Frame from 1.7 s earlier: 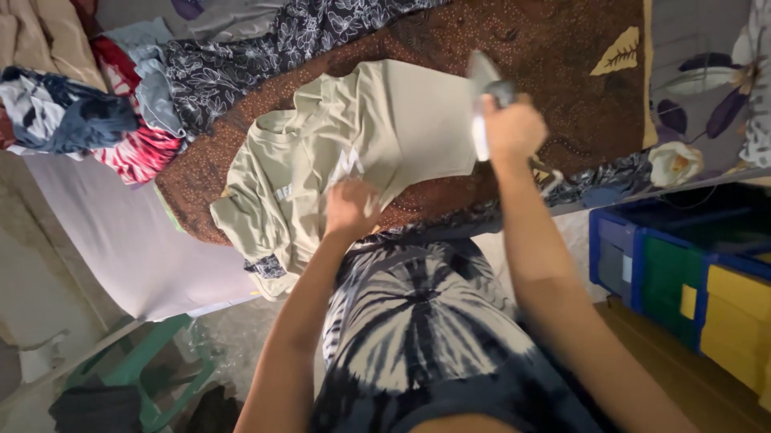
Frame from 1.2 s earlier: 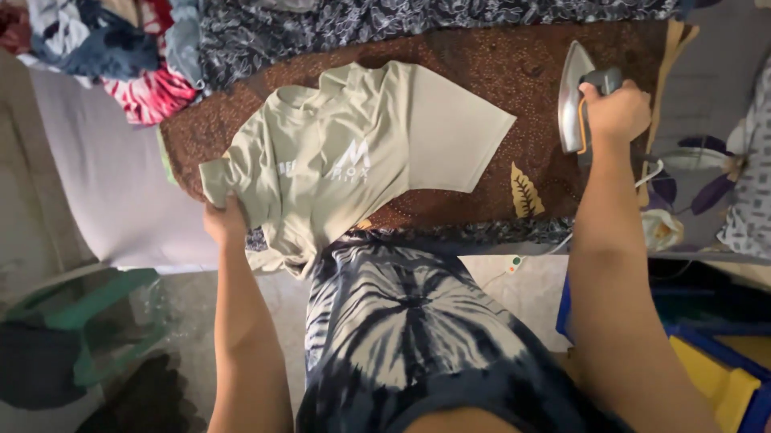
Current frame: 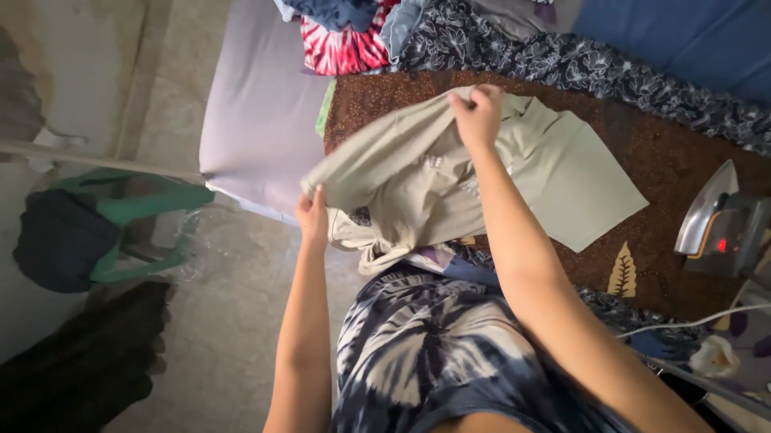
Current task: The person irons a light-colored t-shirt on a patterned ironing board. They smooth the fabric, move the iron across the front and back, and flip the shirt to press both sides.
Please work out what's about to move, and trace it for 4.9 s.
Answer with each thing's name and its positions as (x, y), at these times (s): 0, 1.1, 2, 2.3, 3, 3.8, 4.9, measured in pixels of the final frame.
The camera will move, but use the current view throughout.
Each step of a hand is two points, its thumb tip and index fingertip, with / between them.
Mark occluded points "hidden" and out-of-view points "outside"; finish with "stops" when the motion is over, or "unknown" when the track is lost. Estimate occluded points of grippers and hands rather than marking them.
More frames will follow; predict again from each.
light olive t-shirt: (458, 180) outside (638, 218) (629, 216) (601, 226) (593, 215) (614, 212)
left hand: (321, 187)/(323, 186) (591, 326)/(577, 327) (536, 172)/(530, 159) (512, 171)/(506, 164) (489, 184)/(480, 176) (533, 106)/(514, 109) (495, 179)/(484, 177)

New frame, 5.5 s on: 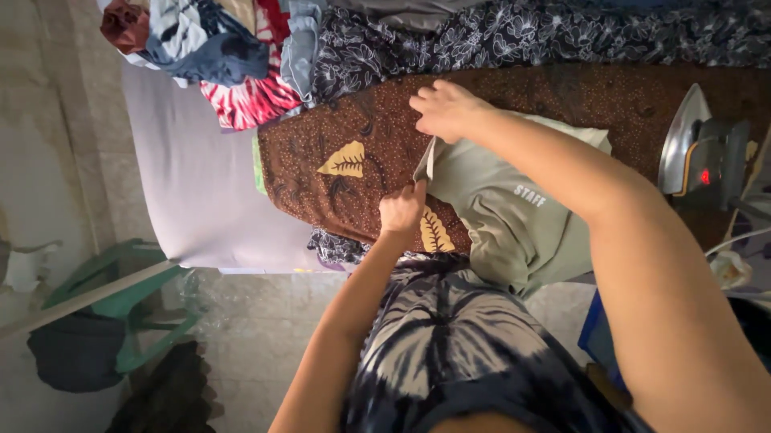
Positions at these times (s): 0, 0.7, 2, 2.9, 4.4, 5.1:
light olive t-shirt: (518, 198) (516, 200) (543, 207) (557, 208) (549, 195) (529, 190)
left hand: (415, 213)/(417, 192) (420, 180)/(411, 186) (456, 128)/(450, 93) (472, 184)/(479, 127) (445, 157)/(457, 114) (488, 171)/(491, 133)
right hand: (445, 126)/(436, 130) (457, 81)/(448, 72) (459, 179)/(499, 159) (517, 185)/(521, 186) (453, 193)/(507, 136) (631, 131)/(695, 135)

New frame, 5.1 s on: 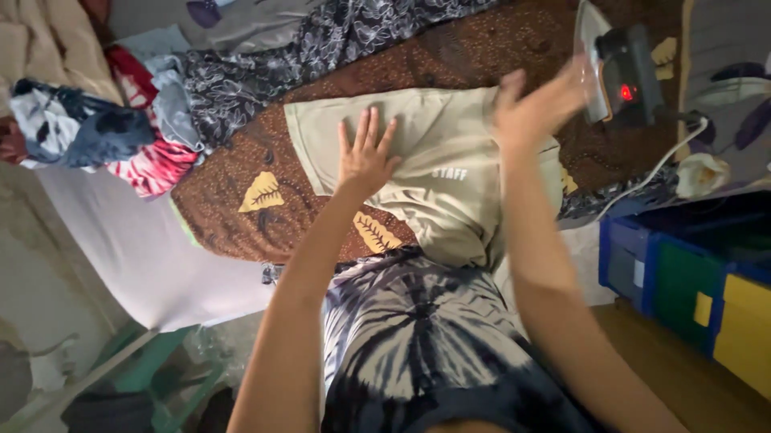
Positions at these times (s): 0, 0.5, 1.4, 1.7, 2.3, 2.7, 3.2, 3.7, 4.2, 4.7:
light olive t-shirt: (446, 162) (430, 172) (427, 177) (421, 181) (431, 178) (424, 182) (415, 183) (426, 176) (442, 199) (436, 193)
gray electric iron: (617, 70) (529, 83) (376, 116) (377, 105) (454, 103) (373, 102) (263, 114) (303, 133) (327, 172) (314, 174)
left hand: (399, 156)/(391, 118) (336, 143)/(302, 98) (282, 124)/(297, 111) (301, 112)/(300, 97) (336, 103)/(331, 102) (292, 167)/(290, 171) (321, 192)/(324, 197) (317, 198)/(320, 198) (321, 196)/(321, 197) (318, 193)/(317, 192)
right hand: (518, 74)/(577, 59) (524, 64)/(575, 65) (388, 103)/(426, 85) (387, 92)/(430, 79) (479, 76)/(516, 80) (401, 121)/(432, 100) (311, 116)/(328, 97) (366, 156)/(370, 134) (398, 195)/(378, 183) (380, 186)/(371, 172)

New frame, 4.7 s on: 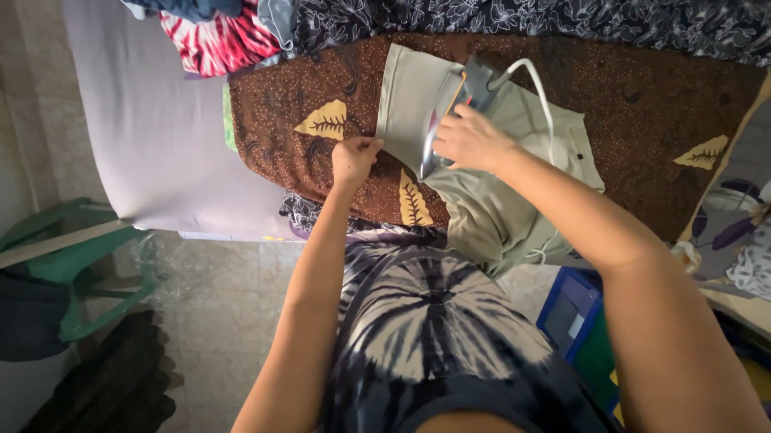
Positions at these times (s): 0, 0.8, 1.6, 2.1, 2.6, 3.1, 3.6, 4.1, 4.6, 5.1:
light olive t-shirt: (500, 186) (494, 168) (494, 158) (499, 193) (499, 193) (600, 209) (594, 208) (576, 215) stops
gray electric iron: (458, 114) (413, 93) (464, 89) (525, 126) (525, 175) (540, 173) (534, 171) (488, 158) (505, 186) (533, 174)
left hand: (382, 145)/(377, 145) (325, 138)/(323, 138) (377, 142)/(374, 140) (365, 149)/(361, 152) (464, 122)/(477, 99) (474, 113)/(468, 112) (480, 106)/(469, 114) (450, 121)/(441, 126) (441, 148)/(437, 146) (473, 196)/(464, 182)
right hand: (444, 161)/(446, 144) (397, 132)/(401, 112) (458, 138)/(461, 117) (528, 105)/(555, 122) (541, 164)/(539, 178) (553, 162)/(551, 176) (544, 157)/(540, 167) (488, 151)/(499, 160) (508, 177)/(512, 189) (542, 164)/(545, 176)

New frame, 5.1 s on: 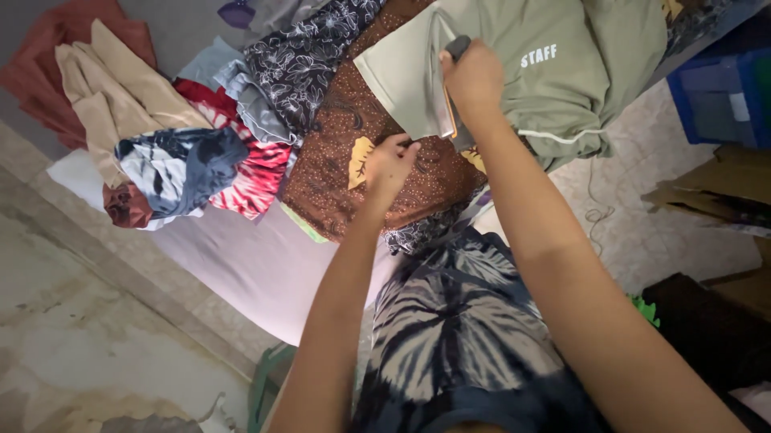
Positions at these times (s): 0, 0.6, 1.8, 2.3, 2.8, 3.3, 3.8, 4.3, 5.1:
light olive t-shirt: (530, 63) (497, 66) (527, 58) (526, 54) (525, 52) (515, 47) (515, 47) (522, 50) (523, 52)
gray electric iron: (451, 70) (543, 72) (456, 49) (453, 55) (410, 81) (385, 75) (399, 76) (431, 54) (399, 89)
left hand: (414, 143)/(403, 134) (420, 135)/(413, 138) (403, 143)/(401, 145) (353, 61)/(350, 69) (348, 62)/(338, 73) (350, 90)/(340, 90) (340, 72)/(330, 59) (340, 72)/(340, 75) (344, 72)/(345, 79)
right hand: (447, 55)/(466, 58) (549, 38)/(568, 49) (457, 29)/(472, 39) (455, 29)/(470, 40) (406, 72)/(423, 68) (378, 69)/(401, 67) (399, 62)/(417, 68) (429, 36)/(447, 45) (388, 82)/(418, 84)

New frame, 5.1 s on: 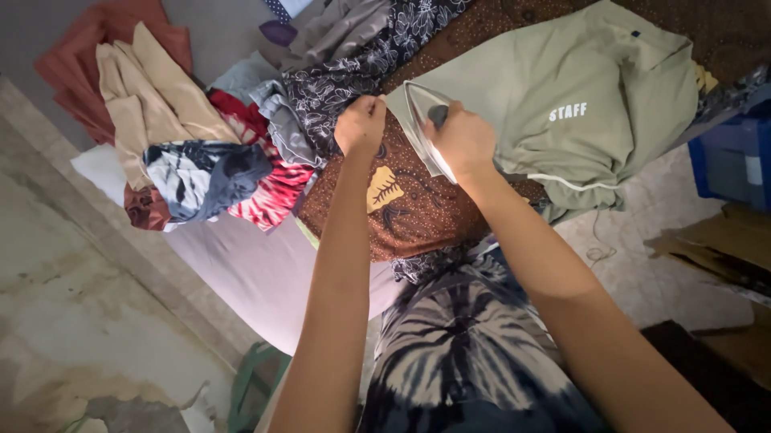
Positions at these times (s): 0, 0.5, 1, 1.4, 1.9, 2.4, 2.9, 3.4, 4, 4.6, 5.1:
light olive t-shirt: (560, 108) (556, 116) (556, 116) (556, 116) (556, 116) (556, 116) (556, 116) (556, 116) (556, 116) (564, 133) (564, 131)
gray electric iron: (434, 126) (421, 131) (424, 141) (463, 141) (487, 96) (469, 145) (418, 151) (409, 141) (481, 210) (506, 224) (509, 220)
left hand: (381, 102)/(379, 107) (363, 113)/(361, 113) (360, 168)/(339, 149) (358, 169)/(336, 150) (357, 172)/(337, 153) (359, 172)/(339, 153) (358, 172)/(338, 153) (357, 172)/(337, 154) (359, 172)/(341, 153) (435, 183)/(425, 183) (431, 181)/(423, 182)
right hand: (424, 119)/(453, 123) (412, 130)/(435, 128) (414, 141)/(438, 140) (463, 124)/(480, 136) (486, 76)/(502, 86) (463, 133)/(482, 142) (400, 150)/(422, 151) (397, 142)/(417, 140) (475, 208)/(494, 216) (501, 222)/(521, 230) (504, 221)/(524, 229)

